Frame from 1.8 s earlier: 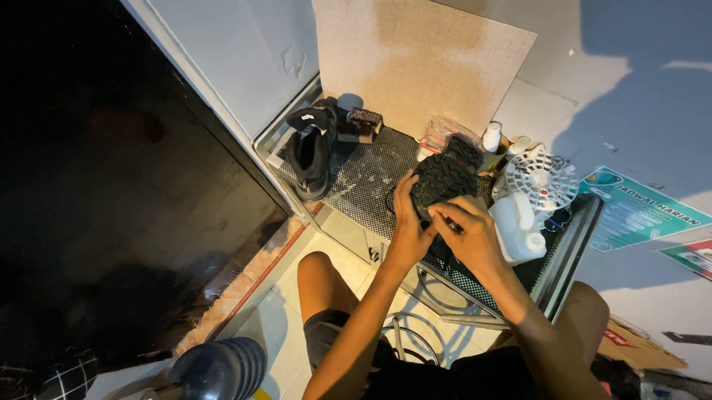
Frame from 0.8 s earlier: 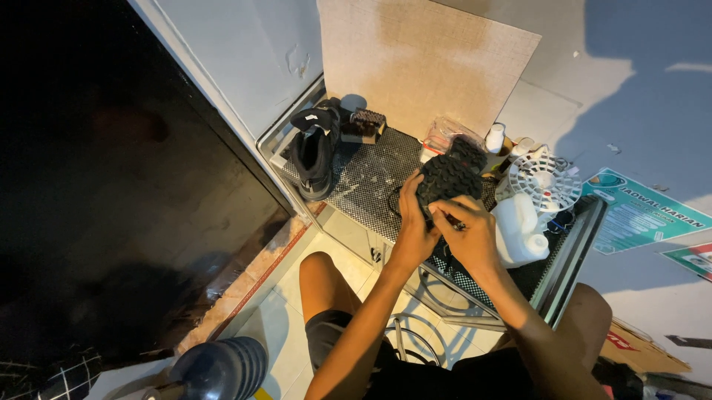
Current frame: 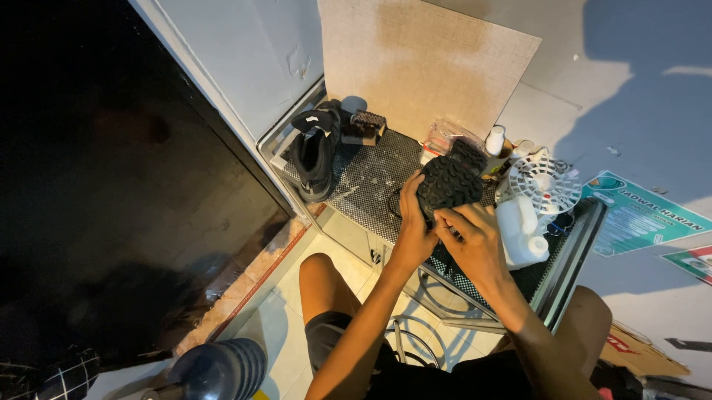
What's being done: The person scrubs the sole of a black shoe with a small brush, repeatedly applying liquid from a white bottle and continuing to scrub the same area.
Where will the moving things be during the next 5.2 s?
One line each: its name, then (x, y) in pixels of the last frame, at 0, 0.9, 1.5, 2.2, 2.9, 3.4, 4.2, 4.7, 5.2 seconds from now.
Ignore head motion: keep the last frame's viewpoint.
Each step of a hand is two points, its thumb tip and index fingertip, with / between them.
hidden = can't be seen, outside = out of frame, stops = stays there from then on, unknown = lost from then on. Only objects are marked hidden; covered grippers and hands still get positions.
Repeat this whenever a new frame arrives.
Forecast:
small brush: (455, 232) (455, 231) (455, 231) (451, 235) (464, 219) (462, 209) (463, 219) (465, 222) (467, 226)
left hand: (439, 222)/(424, 174) (437, 220)/(423, 172) (438, 223)/(419, 172) (437, 216)/(418, 171) (455, 221)/(424, 178) stops

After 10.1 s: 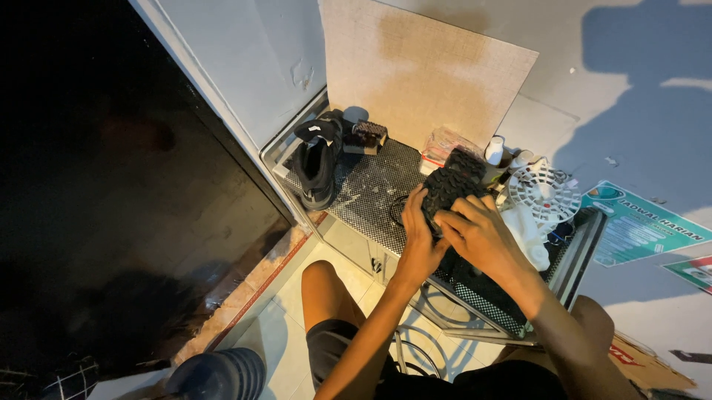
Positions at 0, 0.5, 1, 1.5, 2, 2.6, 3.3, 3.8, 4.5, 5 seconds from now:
black shoe: (453, 186) (454, 186) (454, 188) (453, 187) (451, 191) (453, 192) (454, 193) (454, 192) (453, 198) (439, 204)
left hand: (454, 237)/(427, 191) (452, 238)/(428, 191) (445, 240)/(427, 189) (444, 239)/(425, 188) (451, 236)/(423, 196) (449, 241)/(426, 201) (446, 243)/(427, 200) (453, 244)/(429, 202) (450, 248)/(421, 201) (432, 250)/(398, 204)
right hand: (441, 220)/(441, 223) (440, 224)/(444, 226) (445, 231)/(451, 238) (443, 231)/(449, 237) (437, 226)/(435, 226) (435, 225)/(435, 227) (435, 231)/(433, 234) (437, 233)/(439, 237) (431, 239)/(429, 237) (447, 218)/(444, 219)

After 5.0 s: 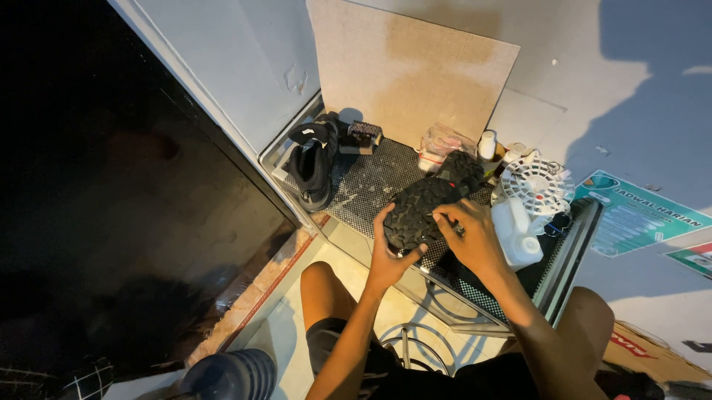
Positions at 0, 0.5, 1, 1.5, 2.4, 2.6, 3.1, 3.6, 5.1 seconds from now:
black shoe: (431, 202) (430, 203) (434, 195) (435, 194) (437, 209) (434, 214) (429, 219) (423, 225) (408, 220)
small brush: (457, 227) (460, 222) (471, 215) (470, 214) (463, 231) (456, 237) (454, 230) (452, 224) (464, 205)
left hand: (425, 248)/(390, 203) (432, 248)/(401, 201) (436, 235)/(408, 189) (435, 237)/(407, 191) (430, 253)/(401, 213) (429, 264)/(395, 221) (419, 270)/(386, 220) (404, 259)/(377, 225) (388, 253)/(359, 224)
right hand: (437, 216)/(435, 217) (438, 210)/(436, 202) (448, 199)/(443, 189) (445, 198)/(439, 188) (441, 219)/(448, 200) (438, 226)/(441, 209) (450, 228)/(435, 217) (455, 213)/(453, 209) (469, 216)/(460, 201)

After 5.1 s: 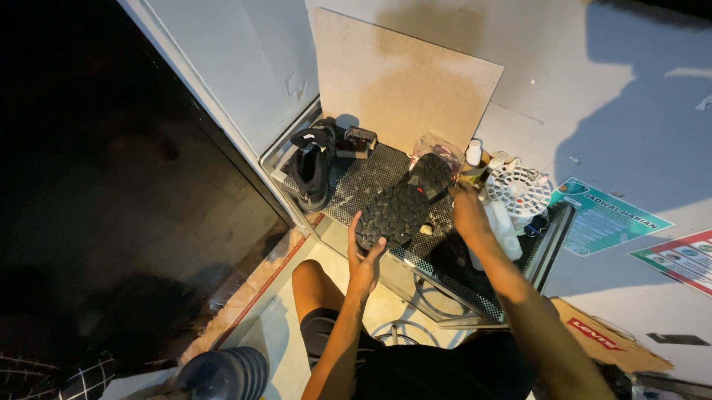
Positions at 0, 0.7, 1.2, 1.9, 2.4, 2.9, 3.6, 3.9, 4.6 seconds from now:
black shoe: (404, 206) (405, 205) (408, 206) (423, 210) (439, 214) stops
white bottle cap: hidden hidden (468, 229) (477, 225) (518, 246) (514, 238) (513, 239) (514, 241) (521, 238)
left hand: (386, 235)/(359, 209) (384, 237)/(356, 211) (389, 235)/(359, 210) (403, 240)/(378, 211) (423, 247)/(405, 216) (425, 249)/(408, 219) stops
right hand: (458, 206)/(450, 192) (457, 268)/(453, 243) (461, 231)/(459, 215) (476, 232)/(480, 223) (521, 246)/(523, 236) (515, 249)/(517, 233) (486, 248)/(517, 238) (504, 247)/(523, 236) (523, 260)/(524, 232)

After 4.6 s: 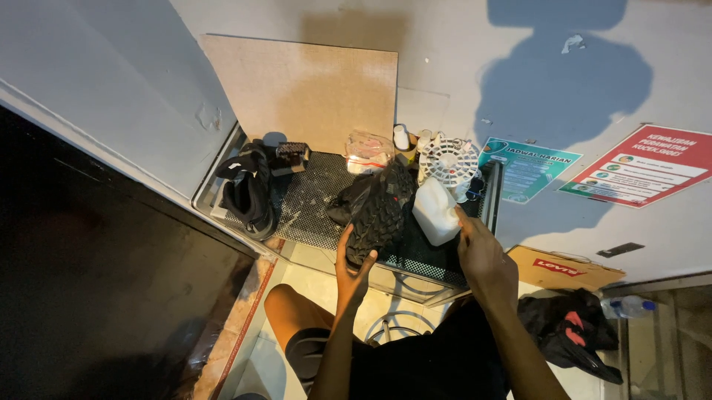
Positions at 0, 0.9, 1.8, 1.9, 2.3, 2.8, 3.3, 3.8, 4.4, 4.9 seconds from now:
black shoe: (378, 211) (378, 211) (380, 210) (379, 210) (381, 211) (362, 214) (352, 222) (360, 219) stops
white plastic bottle: (436, 211) (436, 211) (437, 209) (436, 209) (440, 211) (451, 181) (394, 195) (408, 185) (420, 183) (414, 194)
white bottle cap: (455, 212) (454, 214) (458, 211) (458, 211) (458, 216) (508, 182) hidden hidden (476, 187) (487, 192)
left hand: (374, 251)/(352, 226) (376, 252)/(353, 226) (377, 249)/(355, 223) (377, 248)/(354, 223) (374, 249)/(349, 223) (353, 245)/(319, 225) stops
right hand: (463, 233)/(457, 206) (448, 227)/(457, 204) (437, 228)/(459, 204) (435, 229)/(459, 204) (444, 226)/(467, 202) (467, 194)/(511, 178) (434, 198)/(420, 213) (433, 207)/(413, 219) (439, 202)/(476, 185) (453, 205)/(441, 212)

